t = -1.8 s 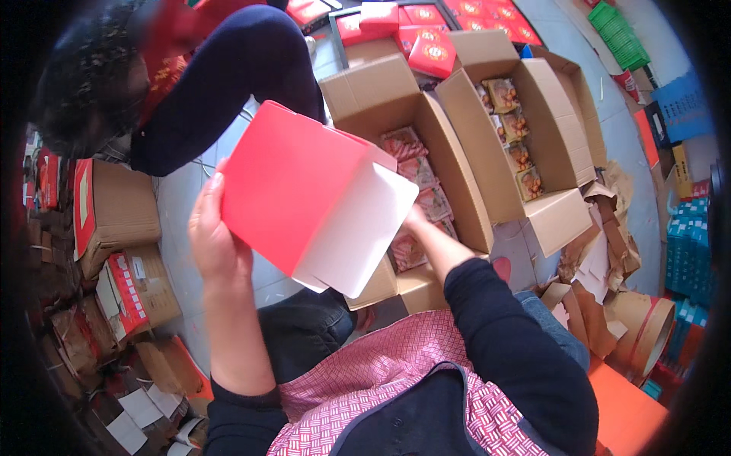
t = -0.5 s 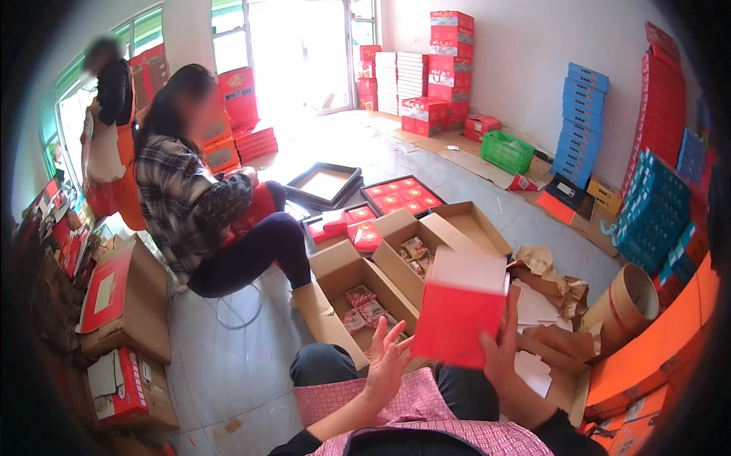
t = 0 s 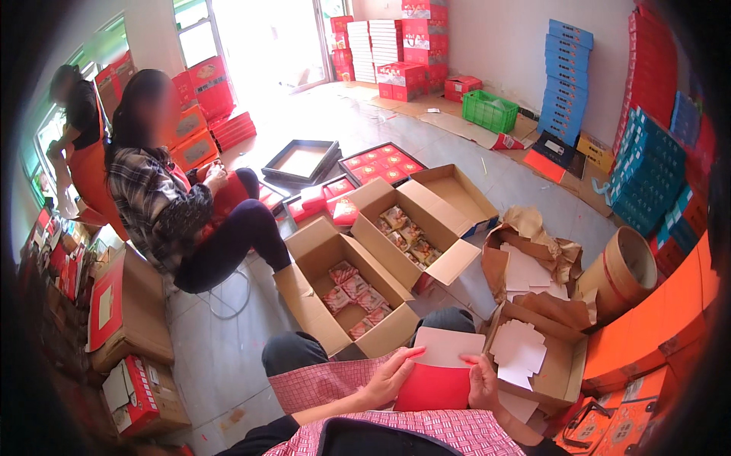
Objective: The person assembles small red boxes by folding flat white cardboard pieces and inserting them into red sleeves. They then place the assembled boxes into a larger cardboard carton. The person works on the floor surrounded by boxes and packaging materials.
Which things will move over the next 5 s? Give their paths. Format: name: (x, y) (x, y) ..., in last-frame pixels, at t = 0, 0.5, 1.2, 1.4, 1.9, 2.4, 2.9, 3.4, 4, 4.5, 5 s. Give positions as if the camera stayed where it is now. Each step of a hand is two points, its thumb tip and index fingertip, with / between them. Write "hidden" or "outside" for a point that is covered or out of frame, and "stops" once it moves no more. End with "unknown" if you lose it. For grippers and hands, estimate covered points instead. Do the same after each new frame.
left hand: (411, 362)/(423, 350) (429, 364)/(429, 355) (432, 361)/(422, 346) (434, 367)/(422, 348) (432, 370)/(425, 361) (426, 367)/(415, 362) (443, 375)/(434, 364) (442, 371)/(434, 367) (446, 379)/(438, 375) (439, 374)/(434, 351) (427, 374)/(425, 343)
right hand: (470, 368)/(465, 360) (466, 364)/(471, 352) (450, 361)/(439, 341) (450, 360)/(435, 343) (449, 362)/(436, 349) (476, 359)/(472, 352) (474, 362)/(476, 355) (479, 358)/(474, 362) (478, 373)/(473, 371) (463, 374)/(463, 367) (438, 362)/(435, 351)

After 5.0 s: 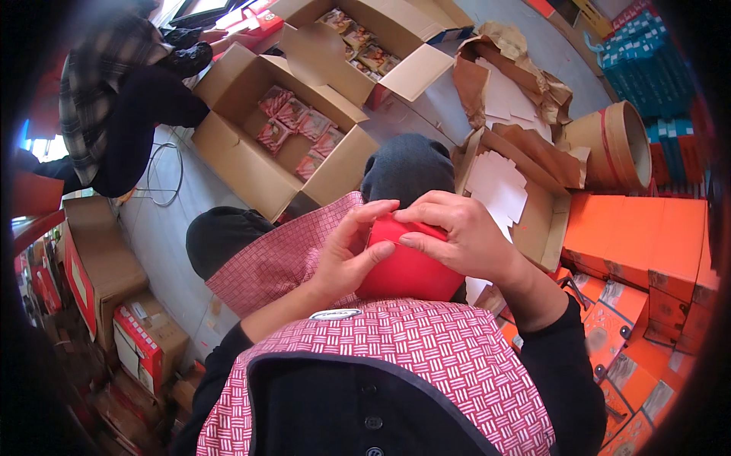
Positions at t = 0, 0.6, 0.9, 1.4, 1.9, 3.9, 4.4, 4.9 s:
left hand: (396, 254)/(388, 204) (400, 250)/(388, 240) (392, 252)/(383, 246) (394, 257)/(392, 233) (404, 268)/(401, 240) unknown
right hand: (411, 238)/(405, 218) (406, 243)/(382, 217) (401, 246)/(379, 225) (436, 260)/(425, 235) (437, 267)/(433, 247) (258, 22)/(270, 26) (266, 29)/(273, 20) (529, 184)/(529, 185)

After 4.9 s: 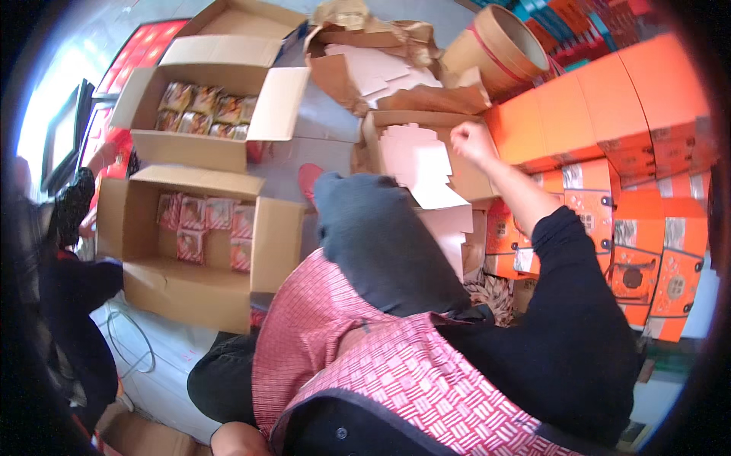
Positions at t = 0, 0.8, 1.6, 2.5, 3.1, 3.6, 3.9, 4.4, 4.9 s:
red and white foldable box blank: (416, 160) (427, 156) (424, 159) (461, 169) (404, 104) (341, 246) (318, 224) (292, 160) (355, 199)
right hand: (449, 137)/(449, 137) (417, 209)/(427, 204) (421, 200)/(424, 193) (464, 164)/(454, 170) (501, 205)/(474, 153) (460, 209)/(422, 147) (461, 115)/(449, 98) (485, 77)/(421, 84) (342, 74)/(308, 28)

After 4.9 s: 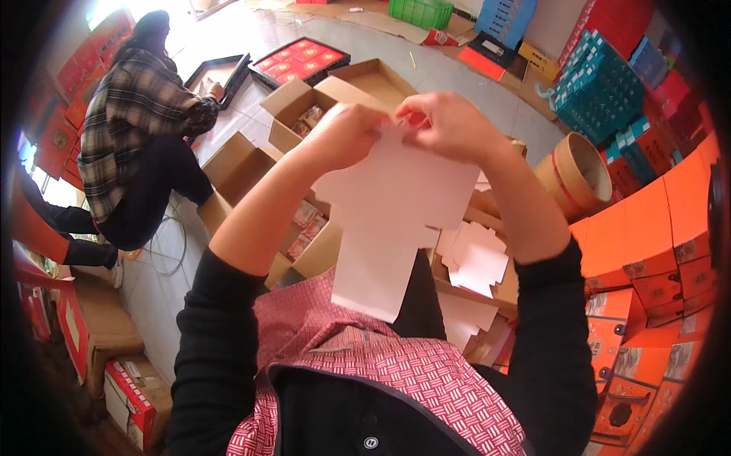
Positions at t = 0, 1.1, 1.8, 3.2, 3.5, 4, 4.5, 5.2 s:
red and white foldable box blank: (391, 205) (238, 224) (299, 236) (144, 252) (201, 291) (309, 304) (301, 302) (295, 309)
bunch of flat white box blanks: (463, 317) (463, 317) (531, 302) (251, 173) (299, 198) (345, 186) stops
left hand: (370, 135)/(378, 120) (200, 224)/(202, 221) (245, 253)/(246, 249) (114, 297)/(112, 296) (165, 303)/(161, 290) (288, 298)/(289, 284) (288, 309)/(277, 287) (284, 312)/(276, 294)
right hand: (408, 143)/(403, 117) (495, 302)/(494, 307) (565, 310)/(559, 302) (234, 89)/(244, 116) (277, 235)/(266, 254) (286, 261)/(281, 272) (294, 268)/(277, 263) (299, 282)/(279, 281)

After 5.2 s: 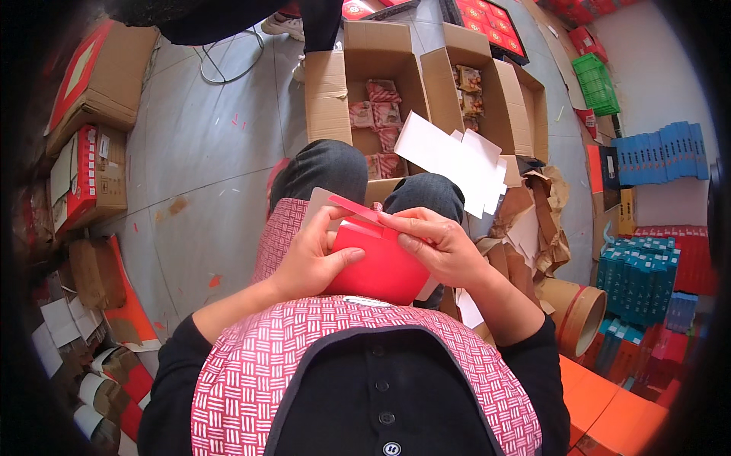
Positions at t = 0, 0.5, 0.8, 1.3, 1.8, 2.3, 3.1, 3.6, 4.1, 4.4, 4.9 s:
red and white foldable box blank: (375, 256) (375, 257) (372, 257) (371, 260) (365, 216) (374, 246) (387, 254) (386, 252) (380, 253) stops
left hand: (360, 250)/(361, 222) (371, 234)/(380, 230) (367, 233)/(376, 230) (367, 236)/(376, 231) (339, 181)/(328, 145) (344, 187)/(363, 177) (366, 214)/(374, 199) (365, 212)/(367, 187) (362, 211)/(365, 193) (364, 210)/(366, 203) (389, 218)/(386, 204)
right hand: (403, 237)/(383, 218) (402, 238)/(384, 213) (400, 237)/(382, 213) (412, 258)/(386, 236) (422, 228)/(426, 194) (426, 223)/(418, 206) (402, 210)/(394, 200) (396, 206)/(385, 192) (394, 210)/(386, 196) (407, 194)/(399, 188) (423, 208)/(415, 199)

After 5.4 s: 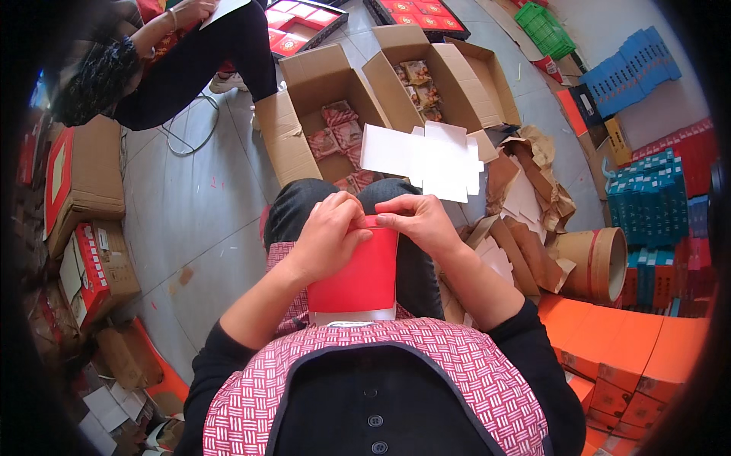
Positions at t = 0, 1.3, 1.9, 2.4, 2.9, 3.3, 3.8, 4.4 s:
red and white foldable box blank: (356, 270) (352, 275) (347, 274) (352, 283) (337, 248) (296, 139) (320, 137) (324, 135)
left hand: (365, 235)/(356, 226) (362, 235)/(356, 227) (333, 248)/(329, 237) (328, 252)/(323, 248) (324, 216)/(327, 182) (255, 128)/(257, 132) (279, 119)/(279, 118) (281, 117)/(283, 119)
right hand: (380, 216)/(378, 208) (387, 235)/(381, 227) (385, 239)/(378, 233) (368, 244)/(370, 236) (348, 189)/(349, 176) (434, 94)/(433, 101) (407, 111)/(410, 117) (401, 102)/(415, 97)

